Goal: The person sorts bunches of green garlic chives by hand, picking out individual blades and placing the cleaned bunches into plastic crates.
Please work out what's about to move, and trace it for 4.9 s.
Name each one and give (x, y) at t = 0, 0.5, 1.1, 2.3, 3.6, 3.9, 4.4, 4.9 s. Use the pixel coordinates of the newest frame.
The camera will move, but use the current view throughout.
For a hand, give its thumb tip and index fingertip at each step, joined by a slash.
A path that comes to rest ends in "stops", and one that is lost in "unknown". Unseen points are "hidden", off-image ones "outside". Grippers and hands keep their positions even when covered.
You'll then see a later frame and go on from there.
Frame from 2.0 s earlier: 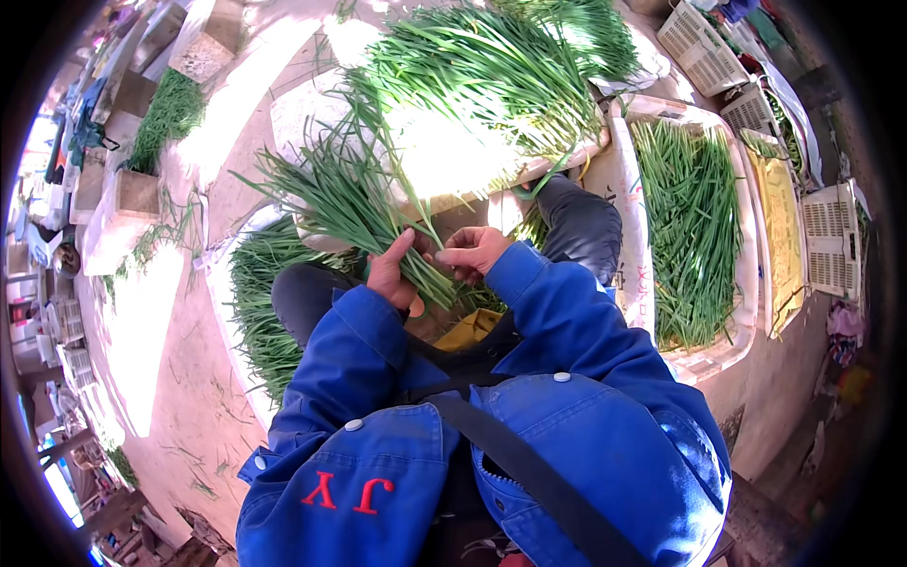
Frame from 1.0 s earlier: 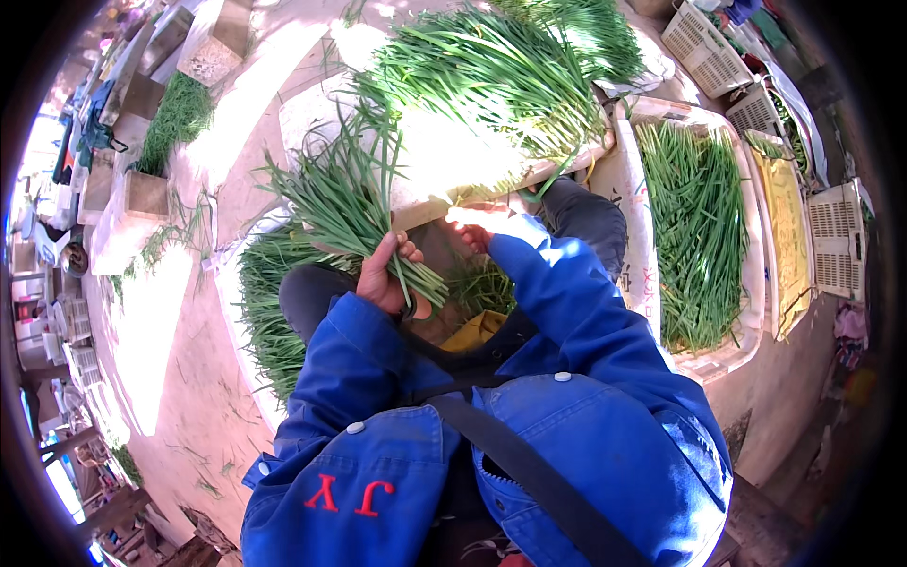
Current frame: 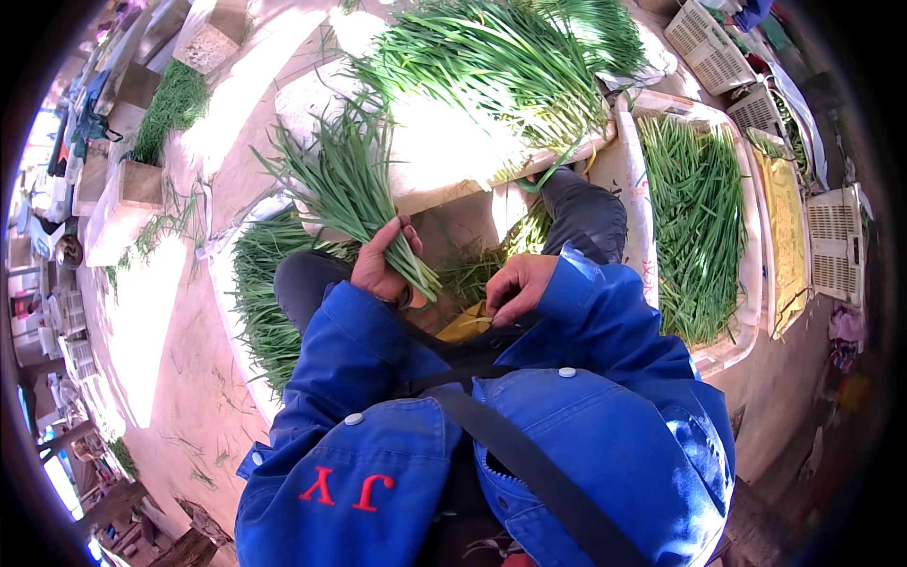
bunch of green garlic chives: (357, 201) (349, 197) (382, 193) (355, 192) (301, 182) (325, 198) (373, 191) (361, 198)
left hand: (395, 223)/(398, 215) (383, 214)/(385, 197) (431, 232)/(435, 227) (403, 221)/(408, 220) (340, 206)/(347, 177) (372, 215)/(375, 204) (419, 228)/(424, 228) (395, 232)/(404, 222)
right hand: (497, 315)/(489, 311) (471, 187)/(479, 189) (446, 269)/(453, 273) (463, 219)/(465, 219) (453, 194)/(456, 200) (478, 198)/(472, 207) (439, 271)/(448, 276) (482, 270)/(494, 264)

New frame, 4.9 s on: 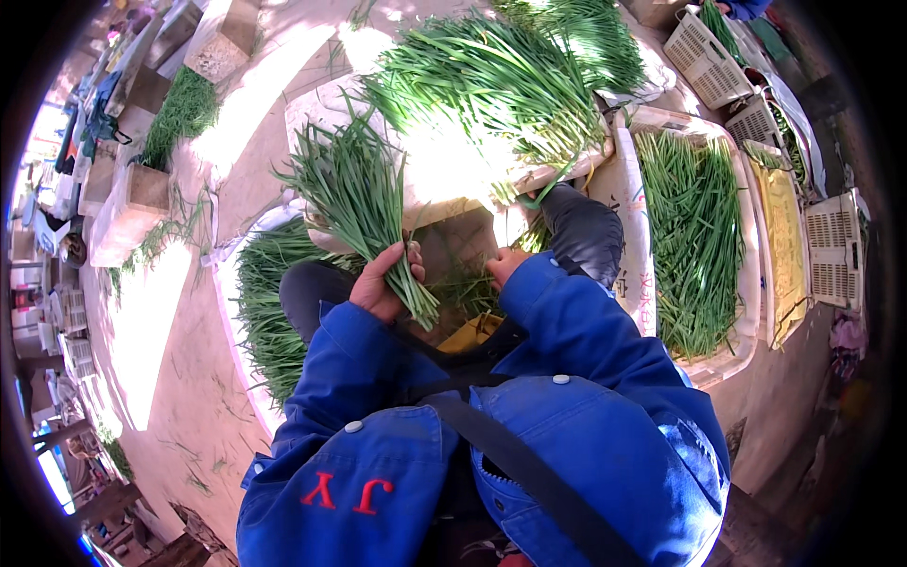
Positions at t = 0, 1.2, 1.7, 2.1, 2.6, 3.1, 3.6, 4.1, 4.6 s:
bunch of green garlic chives: (366, 210) (377, 198) (365, 202) (335, 199) (354, 86) (349, 91) (370, 126) (348, 161) (351, 164)
single garlic chive blade: hidden hidden (448, 225) (547, 264) hidden hidden hidden hidden hidden
left hand: (398, 244)/(406, 234) (423, 240)/(429, 236) (411, 251)/(413, 238) (379, 235)/(381, 218) (398, 204)/(388, 183) (389, 155)/(379, 134) (357, 204)/(411, 168) (398, 239)/(401, 201) (398, 244)/(393, 229)
right hand: (481, 282)/(493, 277) (441, 310)/(441, 301) (457, 256)/(451, 246) (522, 301)/(508, 297) (335, 157)/(314, 121) (343, 153)/(338, 125) (345, 115)/(337, 103) (422, 124)/(417, 111) (407, 149)/(402, 149)

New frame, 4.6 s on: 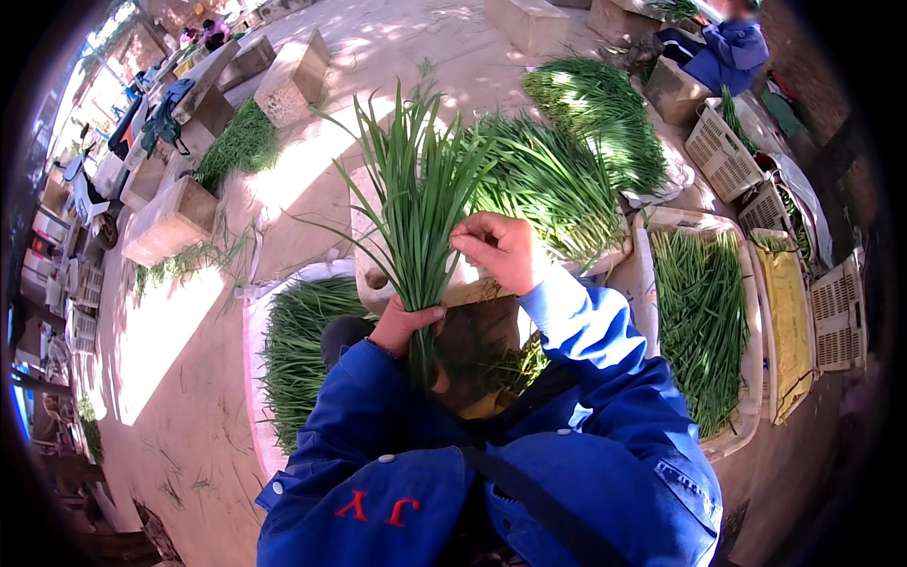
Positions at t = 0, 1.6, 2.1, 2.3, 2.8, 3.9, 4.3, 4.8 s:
bunch of green garlic chives: (417, 238) (455, 230) (462, 232) (464, 234) (457, 219) (383, 362) (381, 377) (376, 381)
left hand: (445, 313)/(443, 299) (462, 325)/(461, 317) (464, 328)/(467, 311) (466, 332)/(468, 311) (367, 252)/(380, 221) (326, 388)/(335, 359) (310, 401)/(340, 378) (319, 400)/(354, 375)
right hand: (470, 234)/(466, 234) (539, 162)/(534, 180) (571, 171)/(565, 181) (584, 174)/(576, 191) (517, 330)/(513, 324) (465, 389)/(470, 385) (499, 337)/(497, 335) (418, 367)/(432, 366)

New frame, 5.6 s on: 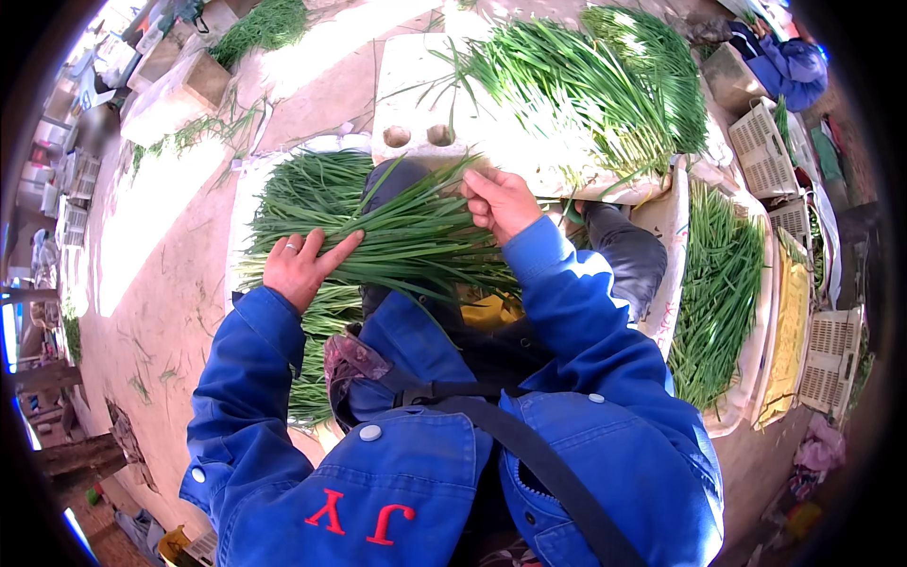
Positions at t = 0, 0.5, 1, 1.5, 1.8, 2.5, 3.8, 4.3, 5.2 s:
right hand: (469, 172)/(461, 183) (504, 169)/(497, 186) (461, 208)/(467, 226) (458, 222)/(456, 223) (462, 210)/(465, 208) (456, 214)/(455, 213) (515, 223)/(507, 229) (458, 236)/(462, 226) (515, 249)/(513, 239)

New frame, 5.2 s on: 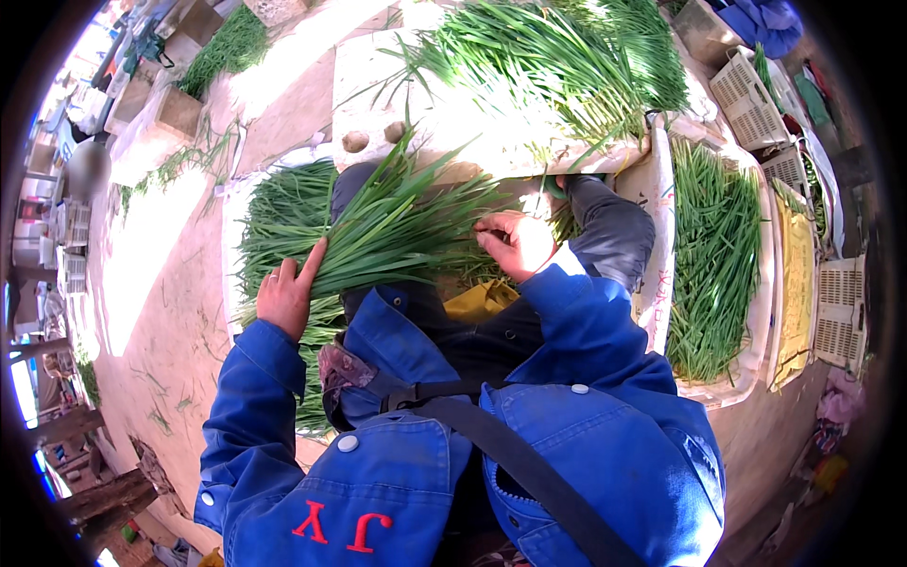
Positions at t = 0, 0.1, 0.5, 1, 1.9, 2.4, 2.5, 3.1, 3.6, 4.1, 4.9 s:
left hand: (296, 285)/(322, 242) (295, 286)/(321, 242) (296, 286)/(322, 241) (294, 291)/(319, 243) (285, 292)/(309, 247) (284, 290)/(310, 245) (284, 289)/(311, 245) (283, 287)/(310, 247) (285, 285)/(312, 246) (278, 298)/(300, 253) (272, 297)/(296, 251)
right hand: (484, 237)/(481, 228) (479, 236)/(479, 228) (456, 293)/(458, 281) (490, 289)/(486, 284) (430, 178)/(427, 170) (463, 220)/(461, 215) (468, 213)/(464, 200) (490, 152)/(489, 159) (403, 131)/(405, 127) (534, 146)/(535, 144) (519, 164)/(509, 177)

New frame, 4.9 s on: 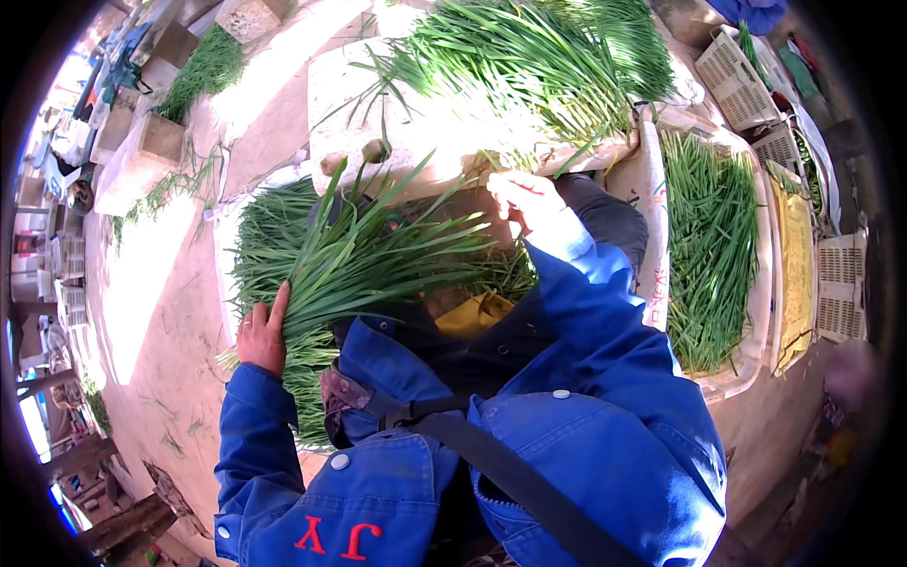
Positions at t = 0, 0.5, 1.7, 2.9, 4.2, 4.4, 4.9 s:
bunch of green garlic chives: (343, 269) (341, 270) (341, 274) (299, 141) (388, 163) (386, 165) (378, 167)
left hand: (267, 329)/(284, 283) (265, 330)/(283, 283) (270, 331)/(286, 286) (368, 157)/(359, 155) (411, 199)/(437, 190) (412, 203)/(435, 197) (407, 193)/(418, 175)
right hand: (500, 176)/(491, 191) (509, 210)/(507, 214) (454, 241)/(449, 231) (395, 242)/(402, 182) (436, 218)/(444, 210) (423, 216)/(435, 206) (503, 232)/(502, 226)

